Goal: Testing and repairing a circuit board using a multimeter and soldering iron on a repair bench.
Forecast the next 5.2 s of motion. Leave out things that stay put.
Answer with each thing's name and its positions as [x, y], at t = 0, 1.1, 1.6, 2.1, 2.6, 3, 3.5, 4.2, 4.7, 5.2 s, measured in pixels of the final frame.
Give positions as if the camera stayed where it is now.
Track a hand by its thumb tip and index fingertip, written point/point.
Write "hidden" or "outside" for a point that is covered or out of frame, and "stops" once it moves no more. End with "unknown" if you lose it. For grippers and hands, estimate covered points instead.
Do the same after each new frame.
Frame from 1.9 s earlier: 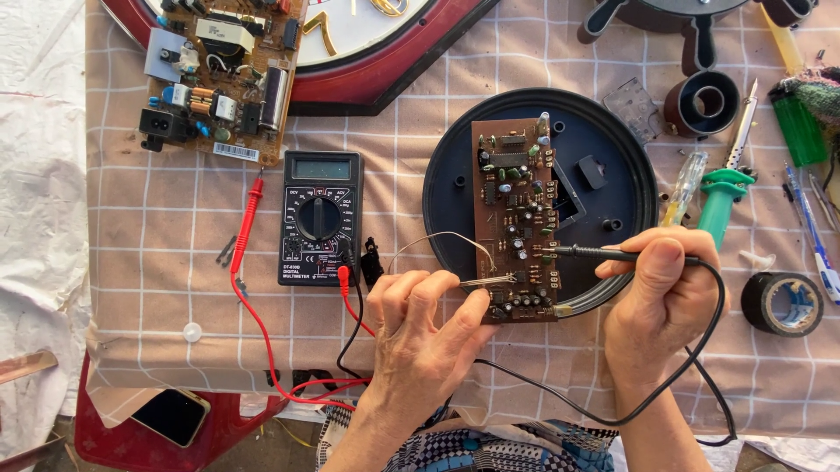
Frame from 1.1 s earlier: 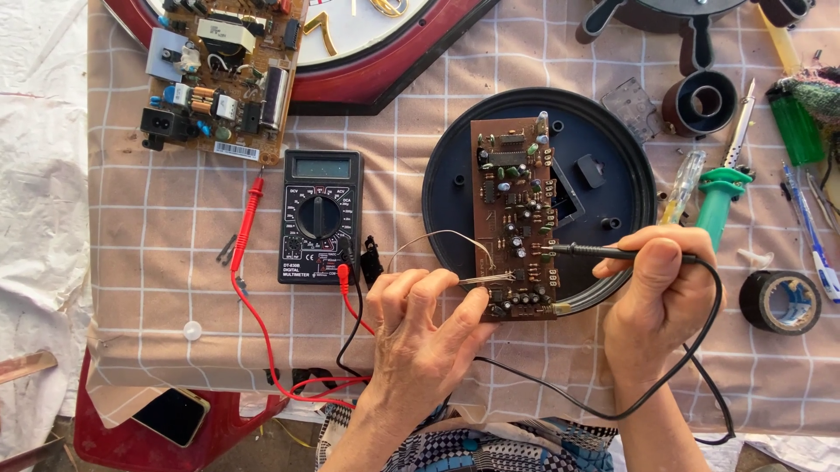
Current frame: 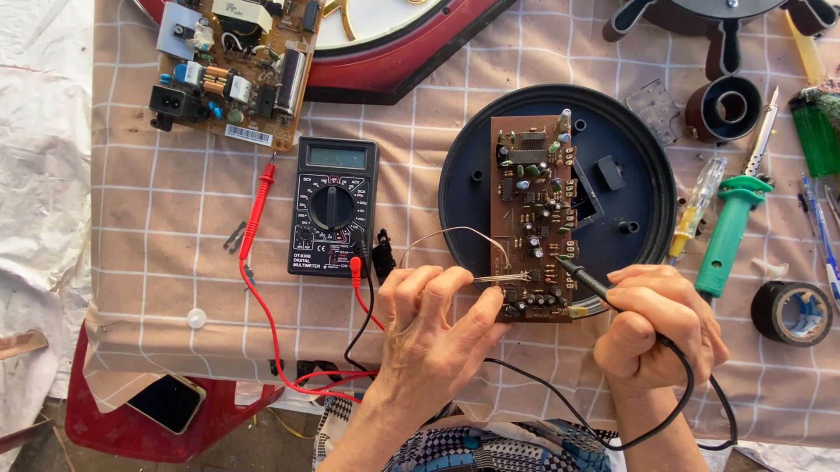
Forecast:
black multimeter probe: [589, 281] [610, 278] [614, 271] [613, 271] [612, 270] [614, 269] [599, 277] [583, 283] [580, 288] [579, 305]
left hand: [508, 313]/[496, 296] [510, 317]/[496, 297] [513, 317]/[496, 296] [510, 318]/[497, 298] [512, 314]/[496, 296] [511, 312]/[496, 296] [512, 310]/[495, 297] [511, 310]/[494, 297] [515, 317]/[496, 300] [511, 330]/[491, 312]
right hand: [644, 302]/[620, 295] [697, 298]/[655, 282] [706, 262]/[658, 269] [703, 263]/[655, 270] [704, 262]/[653, 269] [703, 258]/[652, 265] [688, 268]/[643, 268] [651, 282]/[616, 279] [642, 303]/[609, 288] [641, 320]/[603, 297]

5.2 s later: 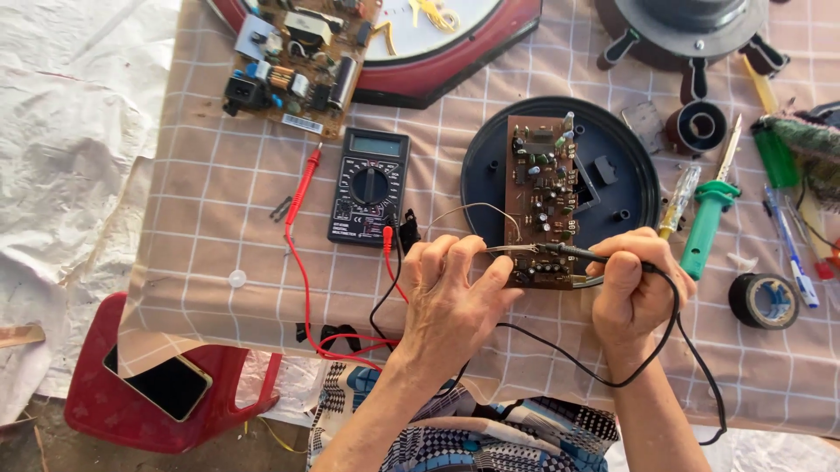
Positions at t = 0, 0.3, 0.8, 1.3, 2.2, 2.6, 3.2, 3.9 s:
black multimeter probe: [580, 253] [588, 265] [580, 242] [590, 234] [312, 179] [318, 186] [319, 178] [312, 177]
left hand: [520, 289]/[505, 265] [499, 293]/[487, 278] [593, 317]/[591, 287] [610, 286]/[597, 255] [298, 190]/[295, 186] [332, 185]/[311, 171] [333, 185]/[318, 176] [331, 190]/[308, 163]
right hand: [630, 254]/[599, 252] [649, 271]/[610, 267] [642, 282]/[618, 265] [560, 310]/[592, 270] [601, 229]/[614, 205] [622, 221]/[624, 203] [649, 217]/[648, 203] [665, 223]/[668, 204]

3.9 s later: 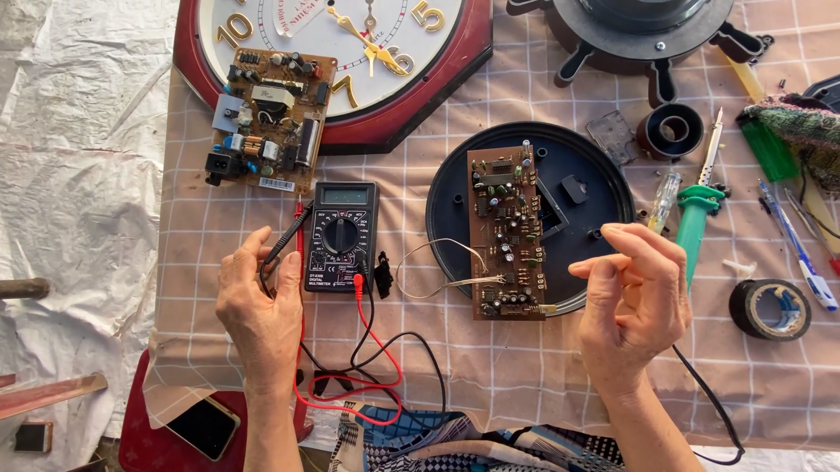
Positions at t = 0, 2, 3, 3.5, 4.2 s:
green soldering iron: [700, 201] [833, 343] [761, 341] [664, 219] [598, 190]
left hand: [294, 254]/[270, 232] outside/[694, 412] [620, 402]/[634, 367] [489, 307]/[482, 285] [490, 303]/[480, 281]
right hand: [611, 259]/[609, 241] outside [742, 380]/[705, 331] [604, 211]/[618, 196] [525, 185]/[534, 178]

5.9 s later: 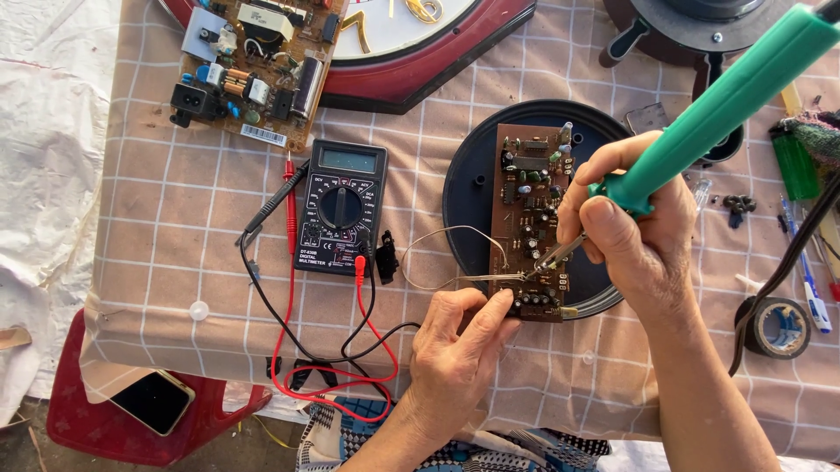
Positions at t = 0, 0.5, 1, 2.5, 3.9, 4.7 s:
green soldering iron: [629, 193] [628, 188] [650, 187] [621, 208] [632, 204] [642, 213]
right hand: [595, 201]/[588, 177] [594, 191]/[587, 176] [624, 192]/[613, 168] [548, 216]/[582, 179] [574, 185]/[595, 178] [577, 199]/[601, 180]

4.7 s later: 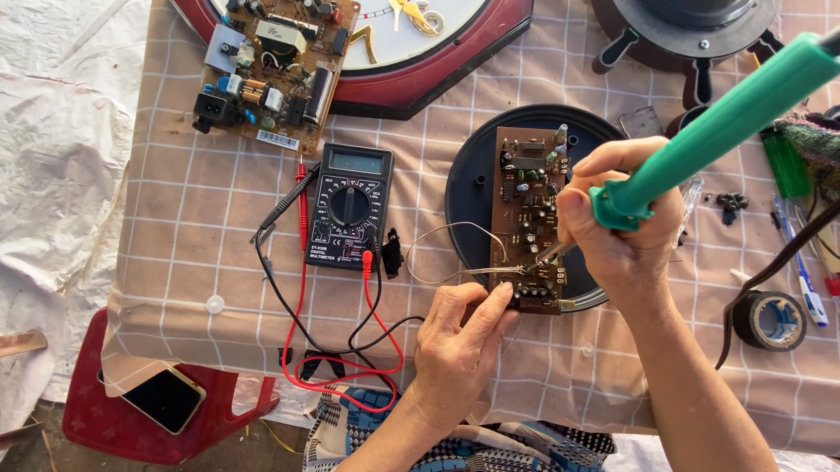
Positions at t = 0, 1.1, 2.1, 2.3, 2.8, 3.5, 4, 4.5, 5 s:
green soldering iron: [625, 202] [623, 175] [604, 193] [618, 177] [625, 180] [607, 199] [621, 193] [612, 197] [615, 182]
right hand: [565, 191]/[587, 174] [568, 161]/[587, 149] [547, 178]/[564, 171] [564, 162]/[582, 155] [570, 167]/[585, 161] [553, 185]/[570, 176] [566, 181]/[577, 171] [558, 183]/[572, 172] [562, 168]/[576, 163]

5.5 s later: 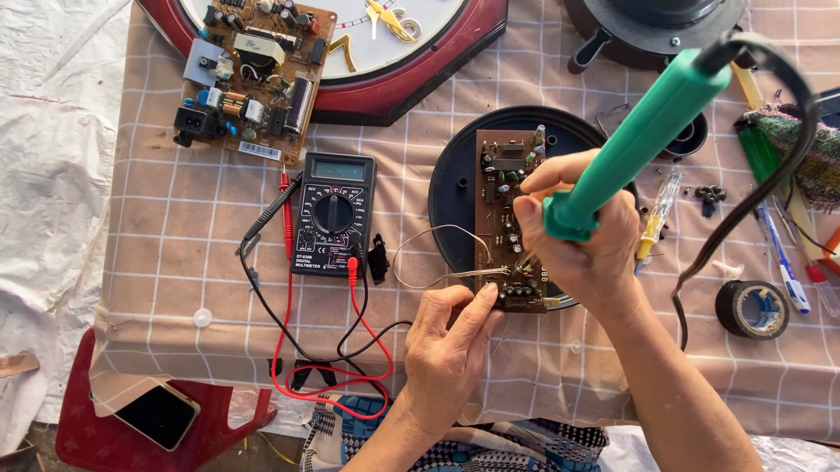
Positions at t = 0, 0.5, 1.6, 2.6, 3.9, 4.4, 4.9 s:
green soldering iron: [574, 214] [573, 212] [808, 170] [741, 181] [771, 116] stops
right hand: [524, 198]/[535, 189] [526, 192]/[538, 187] [763, 165]/[810, 127] [750, 195]/[773, 176] [652, 146]/[719, 84] [659, 141]/[710, 86] [659, 144]/[708, 96]

